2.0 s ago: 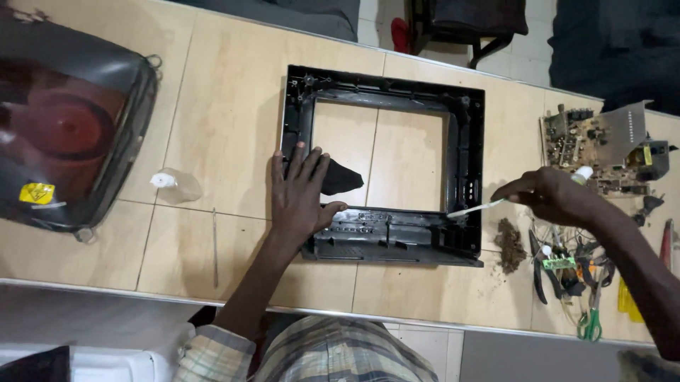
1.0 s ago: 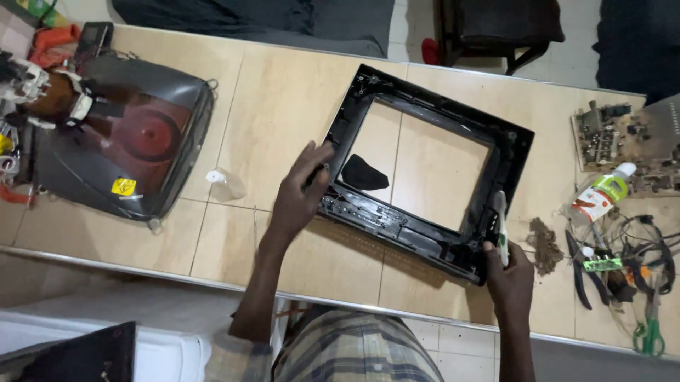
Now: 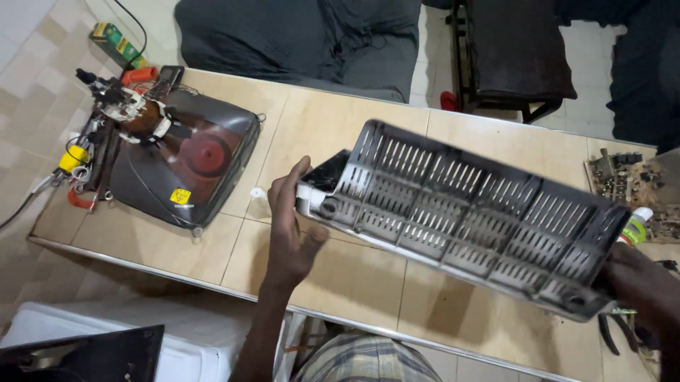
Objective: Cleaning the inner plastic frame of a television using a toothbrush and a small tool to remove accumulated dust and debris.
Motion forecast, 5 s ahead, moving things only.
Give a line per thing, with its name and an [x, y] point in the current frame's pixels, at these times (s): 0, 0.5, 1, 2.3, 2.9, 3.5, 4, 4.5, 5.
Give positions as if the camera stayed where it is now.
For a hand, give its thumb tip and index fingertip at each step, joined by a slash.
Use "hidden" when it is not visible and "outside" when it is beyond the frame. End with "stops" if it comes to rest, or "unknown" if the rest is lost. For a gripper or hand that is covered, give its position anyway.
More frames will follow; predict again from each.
plastic television frame: [467, 218] [487, 193] [489, 174] [483, 157] [478, 135] [474, 135] [479, 138] [485, 148] [482, 157]
white and green toothbrush: hidden hidden hidden [401, 150] [404, 162] [441, 174] [376, 198] [386, 221] [357, 251]
left hand: [326, 232]/[306, 162] [363, 252]/[336, 179] [373, 238]/[346, 186] [381, 223]/[347, 180] [384, 199]/[342, 164] [385, 199]/[341, 162] [379, 211]/[340, 172] [381, 219]/[346, 178] [381, 225]/[349, 180]
right hand: [611, 258]/[580, 239] [622, 226]/[608, 235] [679, 214]/[638, 210] [424, 209]/[416, 162] [429, 222]/[419, 174] [453, 232]/[443, 189] [415, 259]/[392, 213] [420, 271]/[401, 229] [407, 281]/[392, 247]

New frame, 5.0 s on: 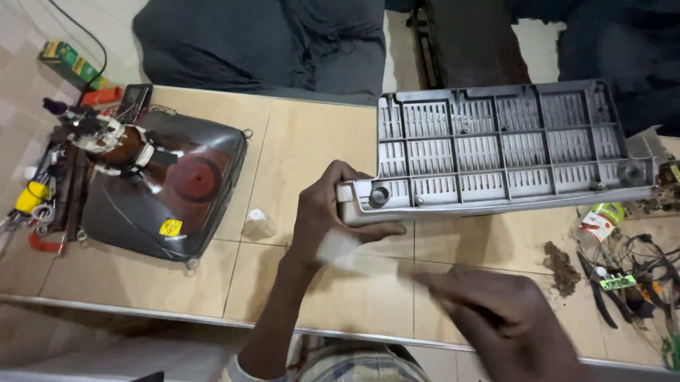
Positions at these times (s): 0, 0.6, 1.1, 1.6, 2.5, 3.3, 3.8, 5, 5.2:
plastic television frame: [499, 154] [508, 147] [503, 148] [465, 163] [471, 161] [503, 151] [503, 148] [506, 152] [506, 153]
white and green toothbrush: [385, 265] [414, 278] [424, 282] [420, 279] stops
thin metal tool: hidden hidden hidden hidden hidden [427, 220] [432, 230] [430, 222] [452, 244]
left hand: [402, 233]/[362, 191] [410, 238]/[371, 188] [404, 231]/[368, 185] [376, 228]/[336, 178] [383, 235]/[337, 191] [409, 244]/[365, 195] stops

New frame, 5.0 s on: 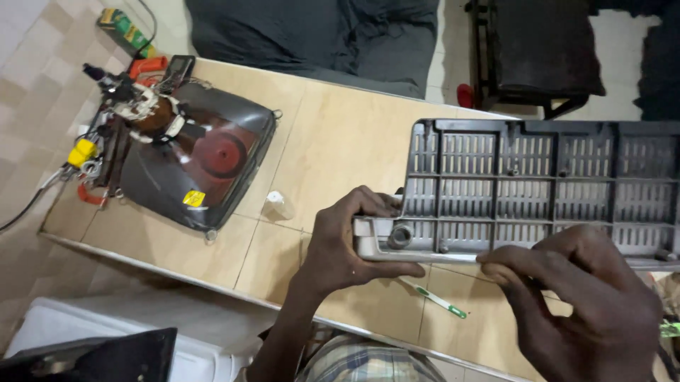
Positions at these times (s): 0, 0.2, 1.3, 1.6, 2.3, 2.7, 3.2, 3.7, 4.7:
plastic television frame: [547, 196] [547, 197] [549, 196] [555, 196] [549, 197] [543, 197] [546, 190] [556, 186] [559, 191]
white and green toothbrush: [430, 296] [430, 296] [430, 296] [430, 296] [430, 296] [430, 296] [430, 296] [430, 296] [477, 220]
thin metal tool: [446, 256] [465, 284] [460, 242] [484, 226] [443, 209] [466, 211] [536, 352] [464, 281] [476, 315]
right hand: [490, 269]/[494, 251] [504, 278]/[498, 279] [498, 246]/[498, 235] [525, 232]/[514, 216] [494, 199]/[476, 173] [495, 211]/[483, 187] [552, 319]/[542, 336] [478, 299]/[479, 288] [522, 236]/[517, 214]

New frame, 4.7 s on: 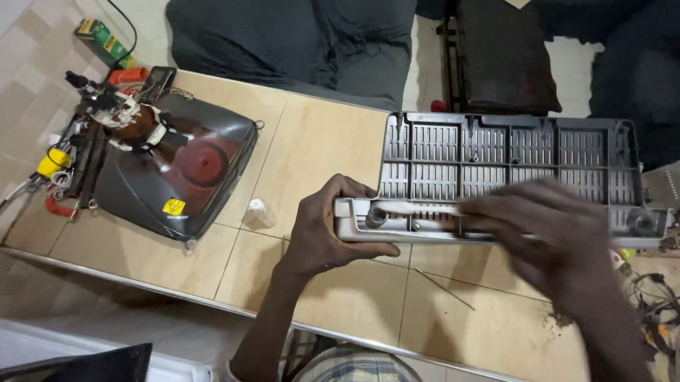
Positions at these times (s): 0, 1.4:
white and green toothbrush: [441, 208] [429, 219]
right hand: [480, 221]/[474, 201] [461, 217]/[445, 212]

